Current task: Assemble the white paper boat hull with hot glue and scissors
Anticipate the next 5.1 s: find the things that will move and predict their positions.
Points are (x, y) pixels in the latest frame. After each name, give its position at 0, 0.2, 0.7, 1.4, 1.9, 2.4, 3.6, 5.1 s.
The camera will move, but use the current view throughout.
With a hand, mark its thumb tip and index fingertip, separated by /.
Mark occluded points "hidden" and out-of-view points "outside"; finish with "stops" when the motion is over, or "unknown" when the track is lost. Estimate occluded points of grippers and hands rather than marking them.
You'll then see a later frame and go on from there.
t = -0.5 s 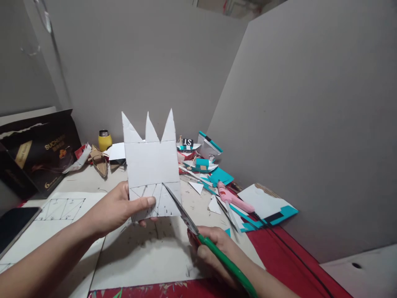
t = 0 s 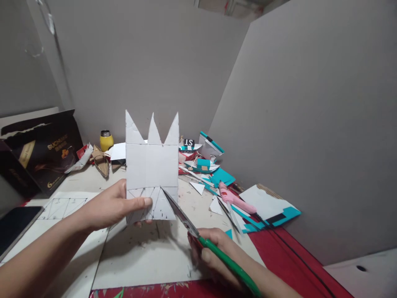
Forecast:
green and orange scissors: (198, 238) (200, 235) (191, 234) (193, 238) (193, 240) (192, 239) (194, 240) (208, 208)
white pointed card template: (152, 168) (144, 161) (129, 165) (132, 171) (132, 172) (132, 172) (146, 183) (157, 184)
left hand: (154, 202)/(156, 209) (151, 188)/(157, 188) (151, 180)/(148, 165) (158, 189)/(156, 180) (158, 190)/(157, 183) (159, 190)/(157, 180) (171, 208)/(169, 189) (165, 198)/(170, 192)
right hand: (201, 252)/(207, 261) (206, 250)/(199, 255) (189, 259)/(195, 256) (188, 258)/(193, 256) (189, 255)/(192, 259) (187, 256)/(193, 257) (186, 254)/(194, 256) (196, 224)/(198, 220)

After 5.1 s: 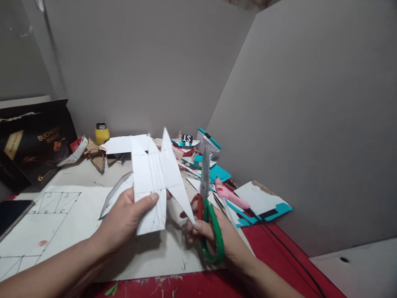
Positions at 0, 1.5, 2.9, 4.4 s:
green and orange scissors: (204, 203) (223, 194) (200, 214) (215, 198)
white pointed card template: (154, 178) (165, 192) (172, 214) (182, 201)
left hand: (162, 192)/(167, 187) (170, 212)/(171, 205) (177, 227)/(180, 224) (178, 227)/(184, 217)
right hand: (192, 218)/(194, 215) (204, 198)/(209, 191) (183, 223)/(186, 213) (196, 209)/(193, 194)

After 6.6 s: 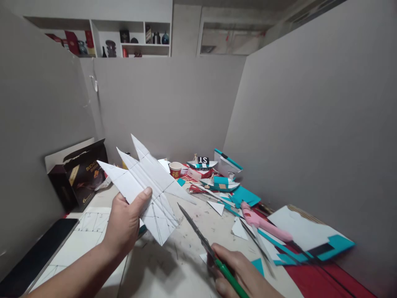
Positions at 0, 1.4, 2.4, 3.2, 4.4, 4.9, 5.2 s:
green and orange scissors: hidden (213, 266) (216, 273) (215, 275) hidden (238, 233) (214, 209)
white pointed card template: (143, 185) (168, 205) (172, 217) (175, 229) (189, 255) (176, 238) (145, 250)
white card strip with pointed ends: hidden hidden hidden (192, 217) hidden (203, 242) (203, 242)
left hand: (152, 189)/(150, 179) (174, 212)/(173, 202) (182, 220)/(181, 211) (178, 216)/(176, 204) (191, 234)/(191, 231) (179, 219)/(175, 213) (153, 224)/(149, 225)

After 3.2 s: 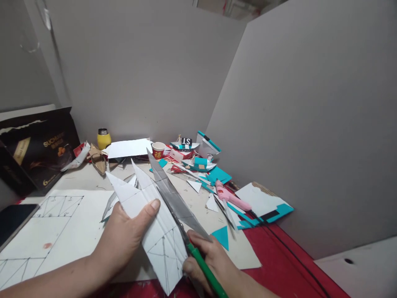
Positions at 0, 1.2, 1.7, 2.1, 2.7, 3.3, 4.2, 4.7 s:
green and orange scissors: (189, 245) hidden (207, 205) (189, 187) (197, 189) stops
white pointed card template: (153, 215) (165, 242) (147, 220) (109, 239) (86, 235) (70, 233) stops
white card strip with pointed ends: (172, 197) hidden (182, 221) (182, 221) (177, 217) (172, 221) (153, 214) (143, 197)
left hand: (158, 198)/(155, 184) (170, 215)/(170, 210) (158, 200)/(154, 194) (127, 209)/(123, 210) unknown

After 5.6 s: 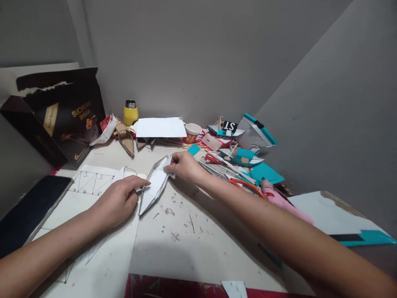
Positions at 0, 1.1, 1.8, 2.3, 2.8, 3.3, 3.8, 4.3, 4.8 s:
white card strip with pointed ends: (156, 182) (158, 183) (155, 181) (156, 185) (155, 187) (154, 190) (154, 191) (154, 193) (150, 187)
left hand: (135, 195)/(153, 185) (156, 169)/(161, 168) (158, 166)/(163, 162) (161, 169)/(165, 164) (160, 170)/(162, 169) (164, 167)/(162, 167) (163, 166)/(164, 164) (163, 166)/(165, 164) (159, 163)/(158, 162)
right hand: (166, 169)/(172, 168) (162, 162)/(166, 161) (163, 155)/(166, 157) (166, 153)/(167, 153) (166, 160)/(167, 160) (166, 160)/(162, 153) (164, 161)/(166, 163) (164, 161)/(164, 156) (163, 223)/(152, 216)

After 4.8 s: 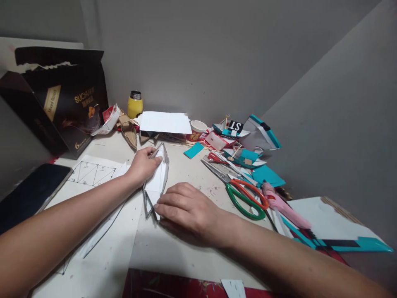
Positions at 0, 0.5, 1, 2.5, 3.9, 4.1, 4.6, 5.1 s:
white card strip with pointed ends: (156, 182) (157, 181) (158, 177) (156, 180) (166, 180) (165, 183) (174, 192) (180, 205)
white and teal paper boat hull: (157, 184) (158, 183) (158, 182) (157, 183) (168, 181) (167, 183) (174, 194) (178, 206)
left hand: (163, 158)/(162, 158) (165, 159)/(164, 159) (164, 160)/(163, 159) (162, 162)/(161, 160) (162, 157)/(159, 158) (163, 158)/(160, 158) (183, 161)/(179, 160) (191, 168)/(191, 170)
right hand: (166, 220)/(155, 211) (161, 207)/(163, 211) (157, 197)/(156, 198) (156, 198)/(156, 200) (182, 203)/(179, 208) (177, 207)/(175, 212) (198, 166)/(192, 164) (186, 177)/(187, 187)

